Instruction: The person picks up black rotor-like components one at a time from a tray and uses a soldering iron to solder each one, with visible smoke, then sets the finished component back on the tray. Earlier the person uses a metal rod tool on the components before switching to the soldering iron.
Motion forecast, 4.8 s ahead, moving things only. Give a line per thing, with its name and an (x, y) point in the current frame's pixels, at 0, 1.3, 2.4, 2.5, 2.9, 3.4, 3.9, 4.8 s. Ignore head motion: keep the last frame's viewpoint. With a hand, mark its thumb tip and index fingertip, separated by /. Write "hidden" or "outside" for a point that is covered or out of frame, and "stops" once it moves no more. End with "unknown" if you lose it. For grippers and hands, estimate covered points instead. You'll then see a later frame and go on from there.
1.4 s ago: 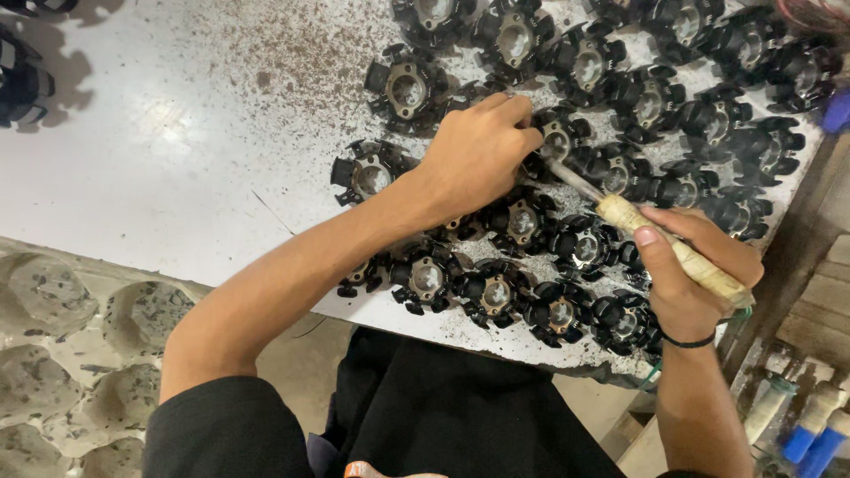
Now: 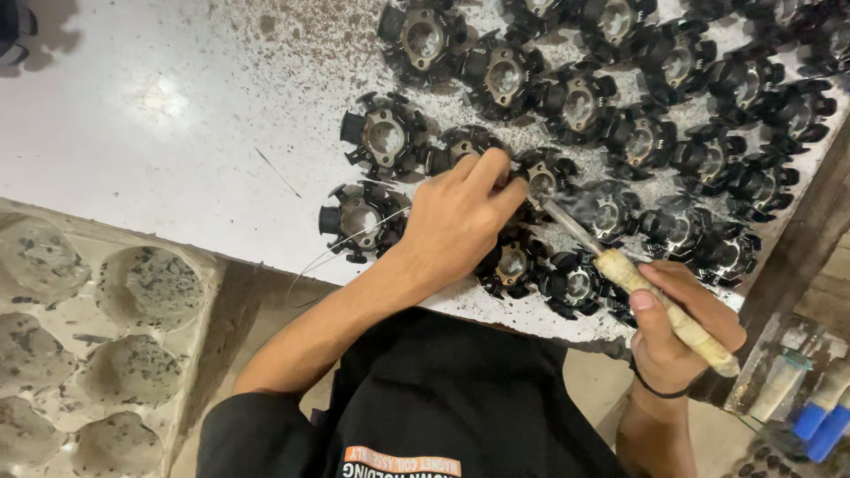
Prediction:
soldering iron with cream taped handle: (624, 272) (637, 295) (569, 360) (567, 360) (588, 361) (531, 336) (518, 329) (527, 317)
thin solder wire: (365, 232) (348, 262) (349, 289) (349, 291) hidden hidden hidden hidden
left hand: (498, 207)/(515, 188) (476, 258)/(495, 233) (473, 299)/(488, 272) (472, 299)/(488, 273) (434, 289)/(456, 261) (384, 295)/(406, 267) (395, 296)/(408, 270) (394, 290)/(405, 266)
right hand: (642, 292)/(652, 276) (641, 317)/(642, 309) (568, 361)/(588, 349) (566, 363)/(586, 351) (601, 370)/(610, 352) (548, 360)/(553, 325) (530, 345)/(538, 315) (539, 333)/(545, 299)

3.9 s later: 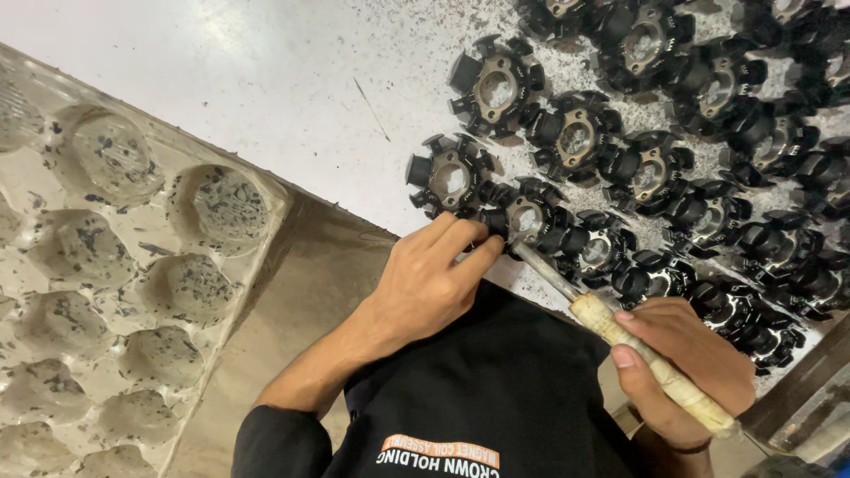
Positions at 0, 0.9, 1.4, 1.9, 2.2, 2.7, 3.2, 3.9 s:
soldering iron with cream taped handle: (606, 324) (616, 313) (606, 320) (646, 326) (669, 253) (653, 236) (664, 223) (768, 150)
thin solder wire: hidden hidden hidden hidden (349, 184) (371, 174) (376, 178) (376, 64)
left hand: (473, 265)/(496, 239) (472, 258)/(494, 234) (480, 258)/(500, 233) (471, 254)/(485, 240) (481, 140)/(520, 109) (524, 157)/(535, 134) (528, 158)/(540, 141) outside
right hand: (617, 344)/(633, 313) (628, 332)/(642, 297) (611, 334)/(629, 302) (656, 333)/(667, 312) (706, 293)/(736, 266) (679, 267)/(702, 237) (683, 234)/(699, 208) (813, 188)/(819, 158)

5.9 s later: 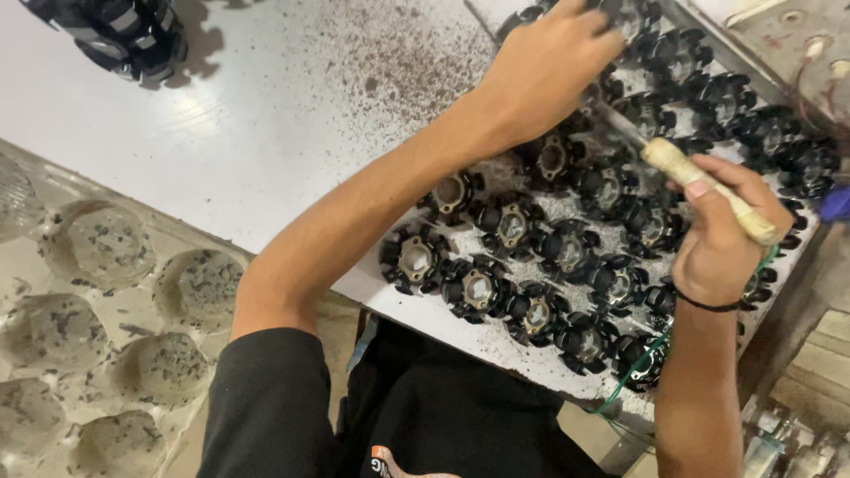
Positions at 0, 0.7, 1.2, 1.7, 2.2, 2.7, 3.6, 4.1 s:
soldering iron with cream taped handle: (677, 165) (668, 131) (684, 122) (721, 83) (713, 64) (731, 36) (674, 19) (653, 3)
left hand: (572, 78)/(600, 53) (551, 102)/(561, 87) (566, 89)/(570, 80) unknown
right hand: (701, 185)/(702, 164) (698, 135)/(692, 126) (720, 119)/(709, 122) (742, 97)/(744, 78) (726, 76)/(728, 59) (751, 34)/(743, 34) (698, 35)/(694, 16) (672, 10)/outside

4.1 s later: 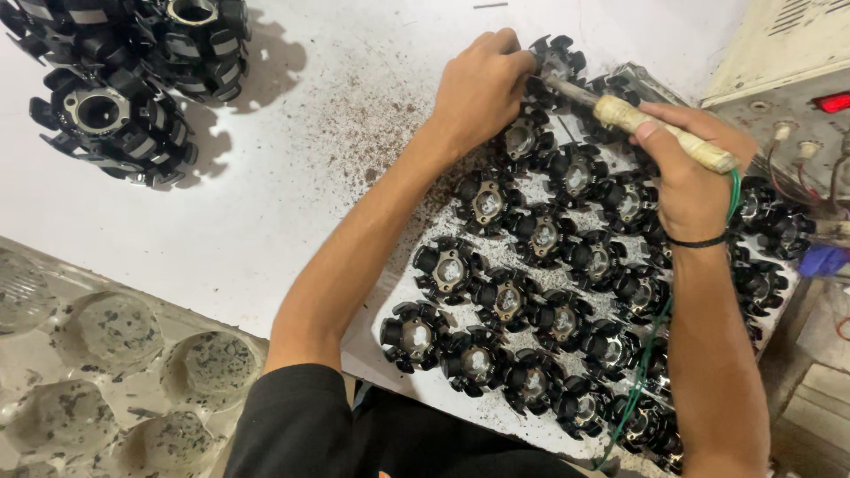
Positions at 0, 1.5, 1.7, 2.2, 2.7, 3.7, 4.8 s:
soldering iron with cream taped handle: (630, 118) (630, 118) (655, 156) (595, 208) (599, 196) (575, 275) (561, 274)
left hand: (521, 75)/(526, 69) (503, 101)/(513, 97) (494, 132)/(508, 125) (484, 150)/(494, 139) (501, 150)/(502, 144) (455, 224)/(468, 214) (458, 235)/(462, 226)
right hand: (647, 127)/(646, 109) (650, 120)/(643, 111) (666, 164)/(660, 151) (614, 221)/(614, 201) (619, 197)/(610, 187) (597, 289)/(599, 271) (581, 273)/(574, 270)

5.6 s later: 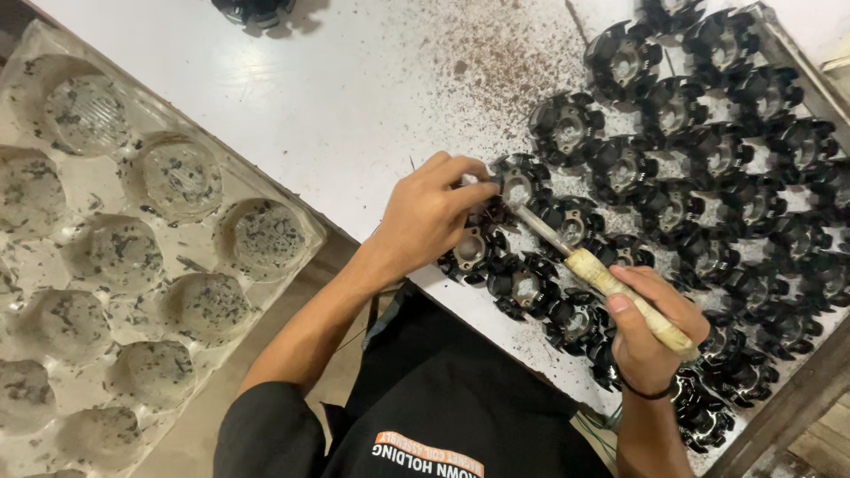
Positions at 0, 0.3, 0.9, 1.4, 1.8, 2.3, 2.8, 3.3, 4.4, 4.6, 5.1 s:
soldering iron with cream taped handle: (592, 271) (583, 267) (584, 264) (589, 267) (569, 317) (533, 343) (524, 341) (518, 341) (650, 403) outside outside
thin solder wire: hidden (376, 228) (380, 234) (382, 243) hidden hidden hidden hidden outside outside (597, 465)
left hand: (463, 206)/(492, 190) (464, 209)/(486, 196) (474, 213)/(493, 199) (485, 212)/(498, 199) (432, 262)/(443, 253) (419, 282)/(436, 271) (424, 277)/(438, 264) (432, 277)/(447, 260) (520, 462)/(537, 474) outside (591, 461)/(597, 459)
right hand: (619, 298)/(624, 277) (605, 288)/(610, 268) (601, 277)/(607, 258) (604, 277)/(608, 256) (591, 331)/(586, 317) (551, 361)/(556, 333) (540, 354)/(549, 332) (534, 355)/(543, 337) (654, 419)/(671, 404) outside outside

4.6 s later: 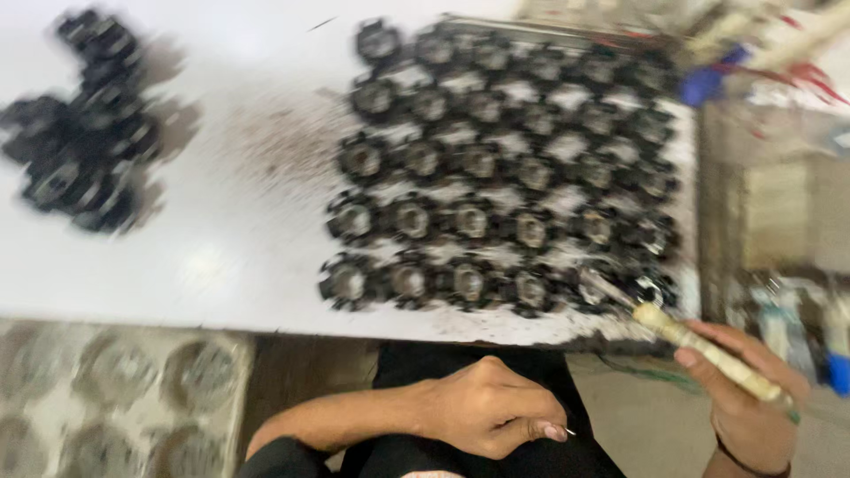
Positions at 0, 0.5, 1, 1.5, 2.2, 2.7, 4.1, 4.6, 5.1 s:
soldering iron with cream taped handle: (675, 333) (833, 411) (822, 334) (822, 334) hidden hidden hidden hidden hidden
soldering iron with white handle and teal collar: hidden (753, 322) (746, 315) (685, 388) (523, 261) (457, 271) (448, 297) (451, 294) (486, 236)
thin solder wire: (568, 432) (593, 386) (590, 382) hidden hidden hidden hidden hidden hidden
left hand: (554, 426)/(558, 426) (584, 385)/(590, 380) (580, 380)/(584, 376) (582, 380)/(586, 378) (529, 306)/(539, 302) (320, 287)/(324, 266) (334, 296)/(331, 278) (333, 298)/(332, 278) (298, 267)/(290, 246)
right hand: (687, 356)/(697, 331) outside/(826, 428) (757, 346)/(777, 339) (695, 410)/(718, 407) (509, 362)/(536, 311) (455, 273)/(442, 257) (436, 295)/(431, 275) (440, 295)/(433, 274) (467, 239)/(457, 223)

